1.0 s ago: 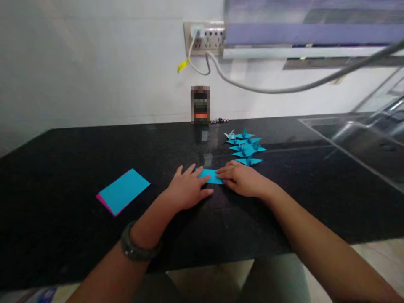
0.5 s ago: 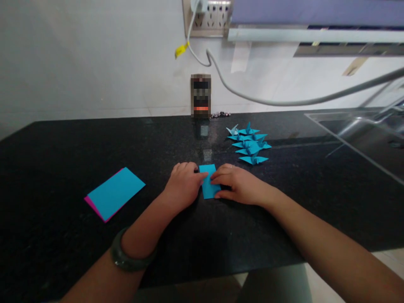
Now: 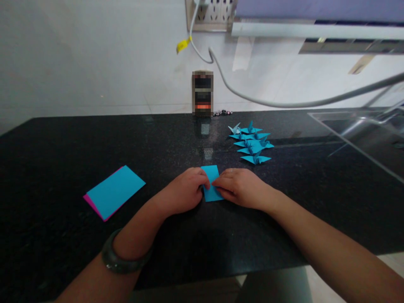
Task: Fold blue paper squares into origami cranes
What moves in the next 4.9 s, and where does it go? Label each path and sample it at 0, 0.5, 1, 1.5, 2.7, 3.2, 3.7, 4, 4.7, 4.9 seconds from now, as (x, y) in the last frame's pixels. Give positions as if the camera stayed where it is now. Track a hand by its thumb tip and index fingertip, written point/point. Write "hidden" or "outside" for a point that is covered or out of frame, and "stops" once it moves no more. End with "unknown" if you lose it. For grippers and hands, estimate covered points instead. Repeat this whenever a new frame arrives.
folded blue paper square: (211, 183) (211, 181) (213, 176) (211, 176) (213, 173) stops
left hand: (198, 190)/(209, 192) (207, 198)/(211, 189) (209, 186)/(210, 181) (207, 180)/(205, 165) (210, 171)/(210, 164) (212, 168)/(213, 167) (212, 170)/(211, 166) stops
right hand: (219, 193)/(214, 191) (219, 192)/(215, 190) (219, 178)/(225, 184) (217, 177)/(224, 182) (218, 175)/(227, 182) (220, 176)/(228, 183) (219, 175)/(227, 180) (218, 167)/(221, 166) (219, 168)/(224, 175) (219, 169)/(219, 169)

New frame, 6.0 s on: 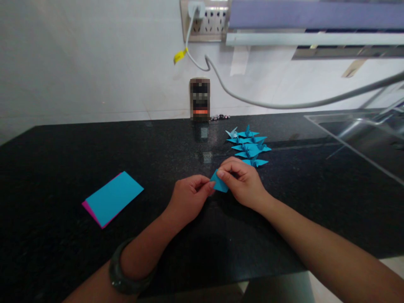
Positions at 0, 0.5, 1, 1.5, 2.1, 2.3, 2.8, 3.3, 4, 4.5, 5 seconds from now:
folded blue paper square: (219, 182) (221, 178) (221, 182) (219, 192) (218, 178) (217, 177) (212, 178) (217, 183) (212, 175) stops
left hand: (214, 183)/(214, 190) (210, 179)/(211, 190) (210, 188)/(211, 193) (213, 190)/(208, 199) (216, 186)/(213, 193) (214, 184)/(214, 190) (208, 180)/(205, 187) (208, 183)/(208, 191) (211, 182)/(208, 191) (210, 183)/(200, 196) (209, 181)/(205, 189)
right hand: (219, 171)/(221, 179) (221, 169)/(224, 177) (221, 170)/(223, 178) (213, 187)/(214, 188) (209, 194)/(209, 190) (212, 193)/(210, 191) (215, 192)/(215, 187) (212, 195)/(213, 196) (212, 189)/(214, 190) (211, 189)/(217, 193) (212, 185)/(218, 190)

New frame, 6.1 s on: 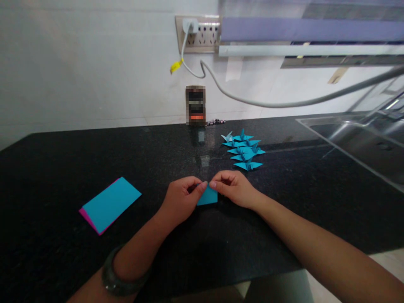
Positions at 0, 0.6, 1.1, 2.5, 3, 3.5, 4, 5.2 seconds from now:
folded blue paper square: (208, 194) (207, 193) (207, 186) (205, 180) (208, 183) (208, 186) stops
left hand: (207, 185)/(204, 192) (204, 184)/(202, 195) (200, 178)/(198, 188) (197, 173)/(196, 182) (204, 182)/(204, 182) (201, 176)/(200, 185) stops
right hand: (210, 184)/(213, 189) (211, 184)/(212, 188) (212, 184)/(218, 189) (214, 181)/(218, 185) (214, 180)/(216, 185) (216, 178)/(210, 173) (217, 181)/(211, 176) (216, 183)/(209, 177)

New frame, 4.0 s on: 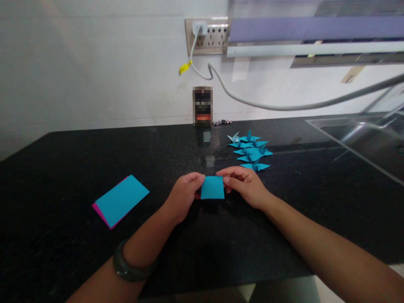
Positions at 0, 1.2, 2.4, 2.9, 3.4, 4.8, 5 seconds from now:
left hand: (207, 176)/(205, 185) (207, 177)/(205, 186) (212, 186)/(210, 182) (212, 204)/(212, 202) (209, 204)/(211, 201) (213, 210)/(213, 208) (213, 210)/(212, 208)
right hand: (223, 181)/(217, 176) (222, 183)/(216, 177) (225, 176)/(227, 173) (226, 192)/(218, 187) (227, 191)/(215, 192) (221, 184)/(224, 188) (220, 184)/(224, 188)

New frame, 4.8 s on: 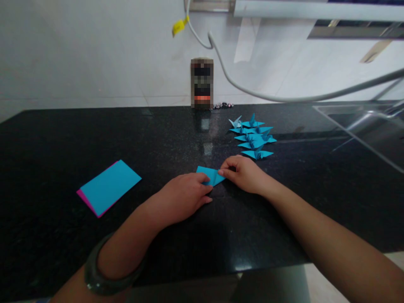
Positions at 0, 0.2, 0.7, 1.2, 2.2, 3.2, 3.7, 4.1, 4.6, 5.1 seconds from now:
left hand: (211, 198)/(211, 195) (211, 198)/(210, 196) (211, 198)/(209, 196) (212, 198)/(210, 195) (208, 191)/(218, 186) (208, 193)/(219, 192) (210, 191)/(218, 185) stops
right hand: (220, 171)/(223, 175) (219, 171)/(223, 175) (219, 171)/(222, 173) (218, 170)/(222, 173) (218, 171)/(222, 172) (219, 170)/(223, 172) (219, 169)/(223, 172) (218, 169)/(227, 166) (231, 165)/(239, 164) (231, 162)/(234, 163)

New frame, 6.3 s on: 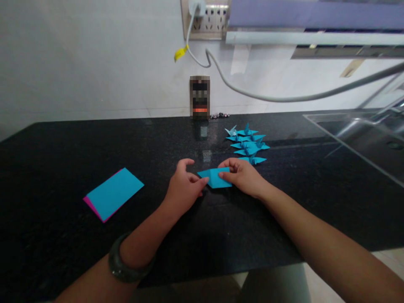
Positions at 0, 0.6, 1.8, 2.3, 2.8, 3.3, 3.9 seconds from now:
left hand: (207, 178)/(196, 164) (210, 201)/(212, 195) (208, 200)/(210, 200) (208, 200)/(210, 202) unknown
right hand: (219, 175)/(220, 172) (232, 184)/(217, 182) (219, 178)/(222, 181) stops

